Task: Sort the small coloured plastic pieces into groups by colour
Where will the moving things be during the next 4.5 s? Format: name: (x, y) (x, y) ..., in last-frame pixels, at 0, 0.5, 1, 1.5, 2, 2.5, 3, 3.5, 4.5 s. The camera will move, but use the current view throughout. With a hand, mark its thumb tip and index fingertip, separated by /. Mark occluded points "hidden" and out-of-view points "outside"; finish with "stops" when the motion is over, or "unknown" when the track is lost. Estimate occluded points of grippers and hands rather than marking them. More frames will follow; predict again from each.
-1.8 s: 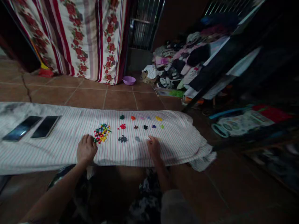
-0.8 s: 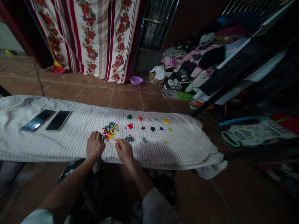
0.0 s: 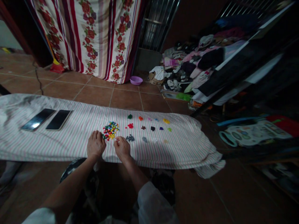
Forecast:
small white plastic piece: (115, 138) (130, 144) (156, 143) (157, 143) (157, 142) (155, 141) (155, 141) hidden hidden
right hand: (116, 142)/(115, 140) (131, 147)/(129, 144) (156, 145)/(155, 143) (158, 145)/(157, 142) (158, 144)/(157, 144) (160, 144)/(158, 144) (127, 146)/(124, 145) (115, 139)/(114, 136) (118, 142)/(117, 141)

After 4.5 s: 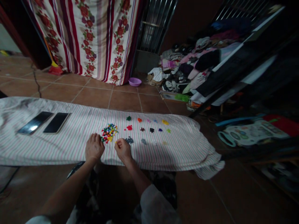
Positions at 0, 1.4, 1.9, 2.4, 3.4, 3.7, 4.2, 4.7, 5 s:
small yellow plastic piece: (116, 142) (165, 127) (166, 123) (166, 123) hidden hidden hidden hidden hidden
small yellow plastic piece: hidden hidden hidden hidden (111, 138) (111, 138) (112, 139) (133, 133) (152, 130)
right hand: (117, 144)/(116, 143) (166, 129)/(164, 127) (168, 123)/(167, 122) (167, 123)/(165, 122) (115, 140)/(113, 137) (110, 141)/(110, 140) (113, 141)/(111, 139) (134, 136)/(131, 133) (153, 131)/(152, 130)

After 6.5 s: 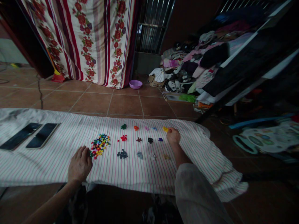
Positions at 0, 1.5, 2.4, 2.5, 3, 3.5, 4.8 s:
small yellow plastic piece: hidden hidden hidden hidden (103, 145) (103, 145) (170, 134)
right hand: (170, 131)/(168, 129) (108, 147)/(107, 144) (105, 149)/(103, 145) (104, 148)/(103, 145) (102, 149)/(101, 145) (104, 148)/(101, 146) (172, 136)/(170, 134)

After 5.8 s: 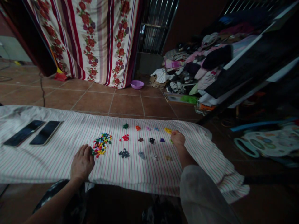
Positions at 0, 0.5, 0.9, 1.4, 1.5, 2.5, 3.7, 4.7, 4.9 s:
right hand: (173, 134)/(171, 133) (175, 135)/(171, 134) (147, 135)/(145, 133) (115, 161)/(111, 160) stops

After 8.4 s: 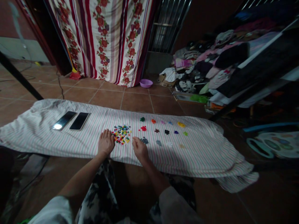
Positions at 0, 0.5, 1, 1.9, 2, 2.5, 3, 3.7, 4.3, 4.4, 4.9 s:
small grey plastic piece: hidden (116, 126) (116, 126) (147, 141) (147, 142) (146, 144) hidden hidden hidden hidden hidden
small red plastic piece: hidden hidden hidden hidden hidden hidden hidden hidden (114, 125) (115, 125) (140, 130)
right hand: (134, 141)/(131, 139) (117, 128)/(117, 127) (116, 126)/(115, 127) (148, 145)/(146, 140) (149, 146)/(146, 141) (148, 147)/(145, 145) (142, 144)/(138, 142) (120, 127)/(117, 126) (114, 126)/(113, 126) (116, 126)/(114, 125) (141, 133)/(139, 131)

